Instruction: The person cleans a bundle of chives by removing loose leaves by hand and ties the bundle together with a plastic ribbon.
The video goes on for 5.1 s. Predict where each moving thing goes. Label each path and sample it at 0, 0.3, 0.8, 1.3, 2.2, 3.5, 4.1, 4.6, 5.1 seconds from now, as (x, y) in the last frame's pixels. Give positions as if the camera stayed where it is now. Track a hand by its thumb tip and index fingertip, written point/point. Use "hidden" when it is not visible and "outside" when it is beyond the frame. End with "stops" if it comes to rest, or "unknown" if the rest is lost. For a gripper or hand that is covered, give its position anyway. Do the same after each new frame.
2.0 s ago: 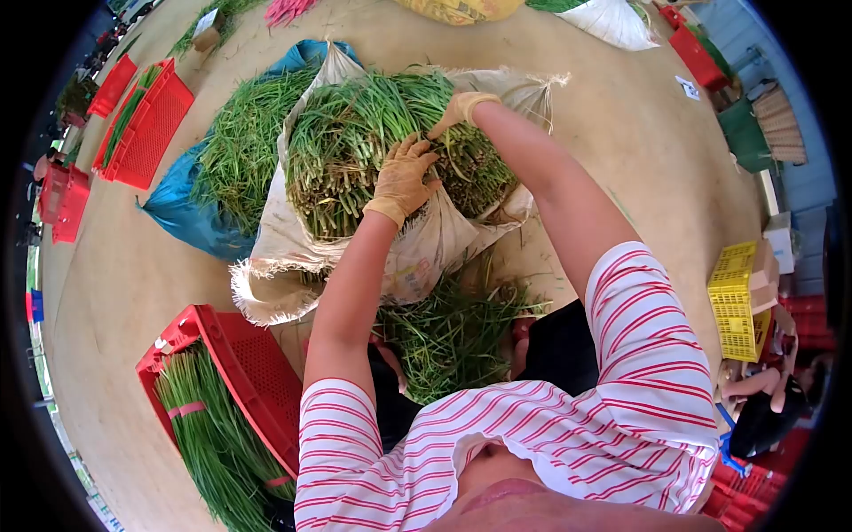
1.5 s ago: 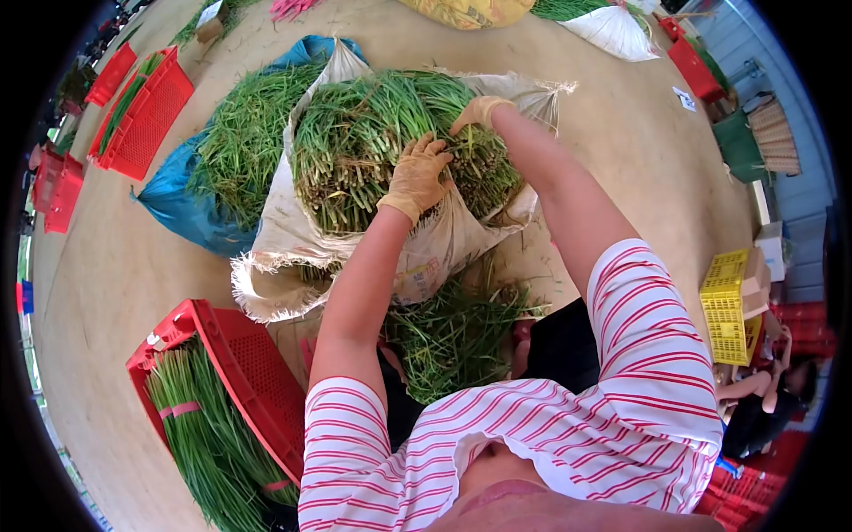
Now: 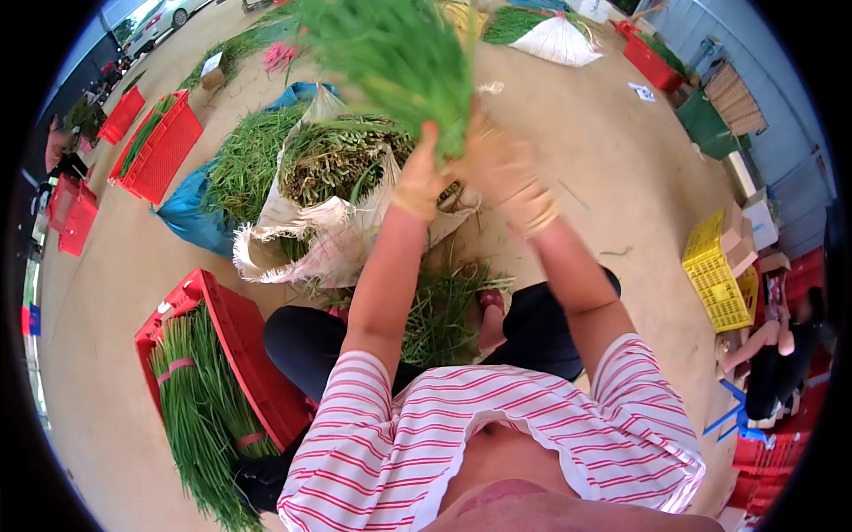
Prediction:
bundle of green chives: (406, 66) (360, 183) (328, 194) (272, 162) (381, 178) (395, 241) (263, 264) (262, 272) (264, 282)
left hand: (432, 120)/(465, 100) (373, 243)/(398, 224) (365, 248)/(389, 221) (334, 205)/(364, 171) (409, 236)/(426, 225) (414, 288)/(405, 266) (217, 257)/(218, 247) (192, 291)/(194, 278) (190, 301)/(189, 288)
right hand: (453, 158)/(484, 95) (407, 259)/(406, 222) (431, 153)/(427, 166) (391, 117)/(383, 121) (449, 189)/(408, 198) (396, 288)/(390, 270) (430, 267)/(429, 274) (461, 243)/(450, 251) (488, 229)/(478, 240)

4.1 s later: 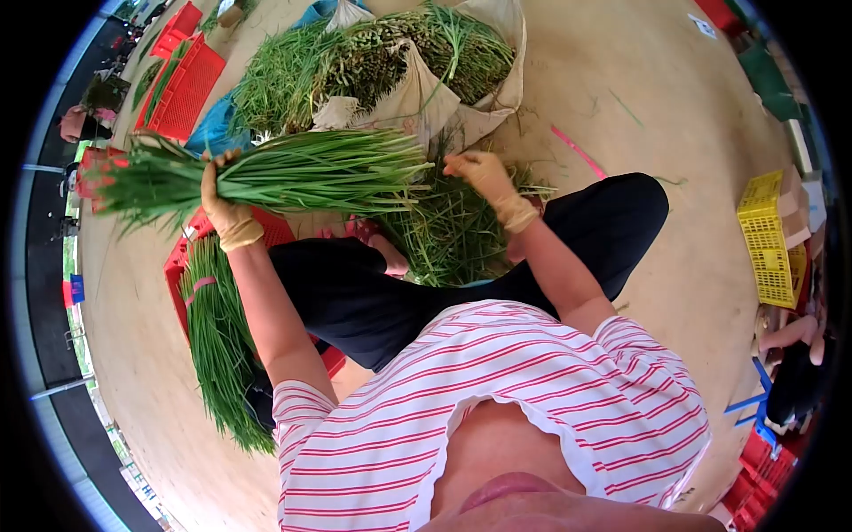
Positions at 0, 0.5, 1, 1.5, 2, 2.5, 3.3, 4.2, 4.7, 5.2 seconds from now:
bundle of green chives: (282, 173) (276, 181) (273, 189) (276, 191) (277, 193) (280, 191) (258, 179) (342, 116) (321, 90) (250, 94)
left hand: (210, 166)/(212, 156) (190, 204)/(192, 191) (184, 213)/(183, 201) (193, 205)/(193, 192) (193, 209)/(192, 195) (205, 200)/(204, 183) (241, 154)/(242, 136) (334, 58)/(320, 52) (267, 5)/outside (156, 68)/(168, 60)
right hand: (448, 159)/(450, 169) (485, 134)/(473, 144) (520, 123)/(509, 135) (426, 111)/(413, 134) (441, 121)/(429, 137) (380, 149)/(380, 146) (297, 189)/(261, 193) (337, 153)/(350, 101) (359, 44)/(352, 25) (484, 135)/(473, 141)

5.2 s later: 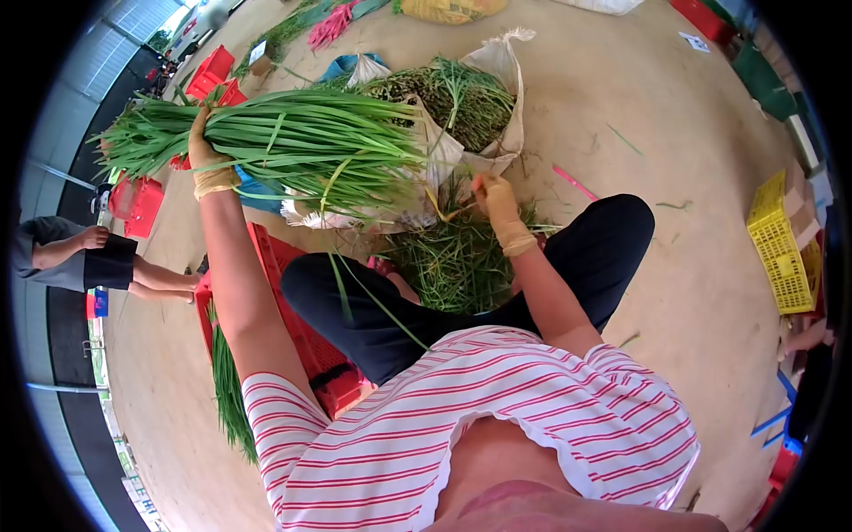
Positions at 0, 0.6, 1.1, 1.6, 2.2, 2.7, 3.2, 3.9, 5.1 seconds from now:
left hand: (204, 109)/(214, 105) (191, 116)/(201, 112) (199, 113)/(211, 106) (197, 109)/(211, 101) (195, 109)/(210, 98) (191, 111)/(204, 101) (192, 115)/(203, 105) (201, 118)/(209, 115) (189, 143)/(195, 137)
right hand: (476, 174)/(468, 181) (479, 163)/(470, 172) (428, 152)/(422, 158) (411, 170)/(414, 175) (429, 160)/(435, 165) (449, 177)/(445, 194) (463, 185)/(452, 188) (413, 232)/(414, 242) (408, 151)/(398, 151)

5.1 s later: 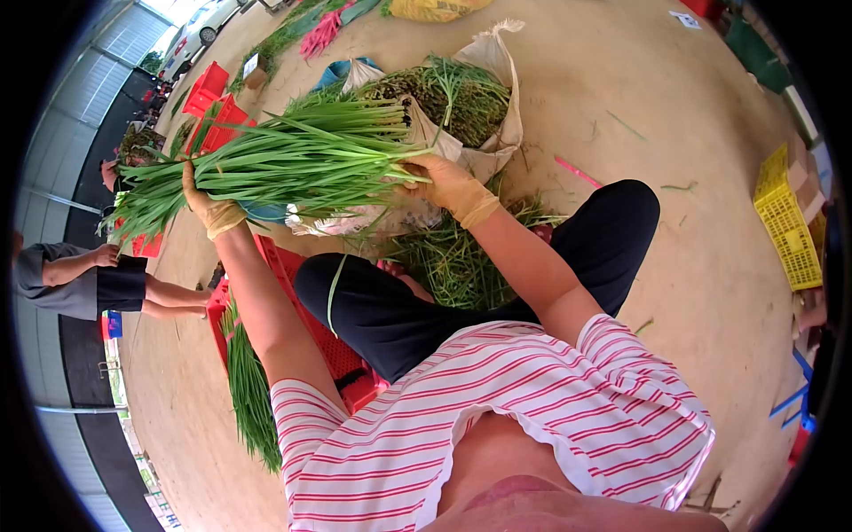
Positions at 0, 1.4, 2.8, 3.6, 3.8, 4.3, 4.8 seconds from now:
bundle of green chives: (273, 162) (277, 160) (304, 150) (320, 104) (304, 104) (278, 96) (291, 80)
left hand: (187, 164)/(192, 158) (194, 161)/(203, 155) (243, 102)/(252, 101) (261, 48)/(271, 44) (229, 60)/(238, 57) (195, 74)/(204, 68) unknown
right hand: (403, 154)/(394, 155) (413, 150)/(403, 153) (398, 153)/(410, 93) (440, 96)/(412, 90) (454, 157)/(439, 168) (367, 208)/(362, 156) (384, 227)/(376, 226)

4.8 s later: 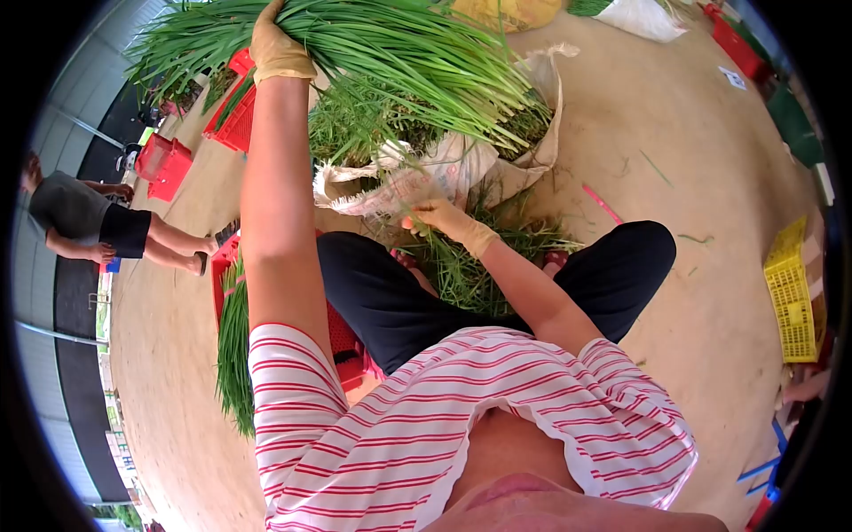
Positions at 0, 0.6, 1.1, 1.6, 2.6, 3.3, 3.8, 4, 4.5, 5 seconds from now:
bundle of green chives: (353, 52) (377, 37) (330, 45) (327, 63) (329, 64) (326, 67) (312, 67) (315, 68) (316, 71) (318, 98)
right hand: (411, 215)/(402, 213) (395, 127)/(379, 141) (498, 271)/(500, 255) (452, 124)/(438, 124) (460, 111)/(461, 109) (444, 118)/(449, 119) (487, 155)/(494, 146) (437, 149)/(435, 147) (406, 135)/(419, 118) (466, 128)/(476, 149)

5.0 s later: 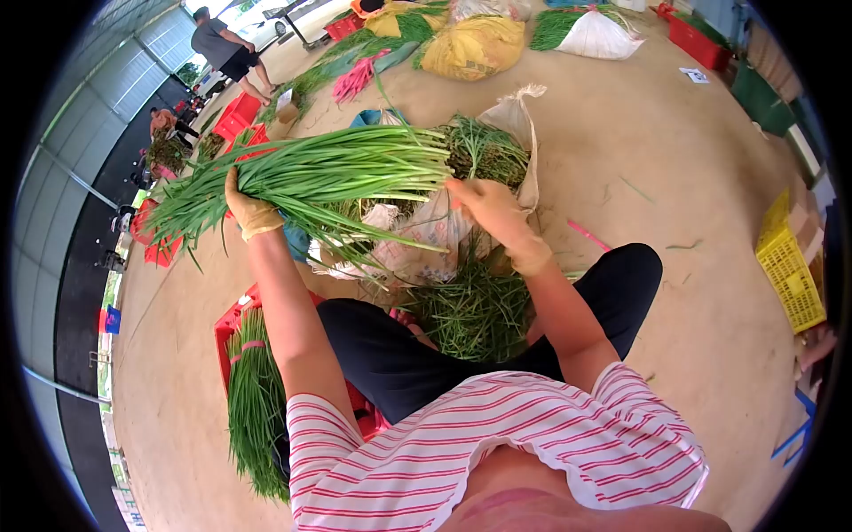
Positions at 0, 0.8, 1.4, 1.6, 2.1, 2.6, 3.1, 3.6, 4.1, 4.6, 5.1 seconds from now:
bundle of green chives: (309, 170) (326, 199) (319, 208) (322, 206) (331, 208) (328, 211) (324, 218) (324, 224) (324, 218) (325, 224) (322, 227)
left hand: (234, 167)/(247, 152) (262, 204)/(273, 187) (273, 196)/(286, 182) (277, 196)/(289, 181) (272, 202)/(285, 186) (260, 216)/(270, 197) (253, 226)/(258, 209) (251, 224)/(263, 209) (255, 224)/(261, 214) stops
right hand: (447, 190)/(459, 207) (409, 200)/(412, 191) (375, 179)/(377, 177) (371, 198)/(371, 193) (438, 162)/(431, 169) (421, 252)/(406, 240) (448, 216)/(445, 204) (408, 229)/(411, 214) (409, 212)/(413, 193) (404, 214)/(407, 211) (489, 234)/(488, 228)

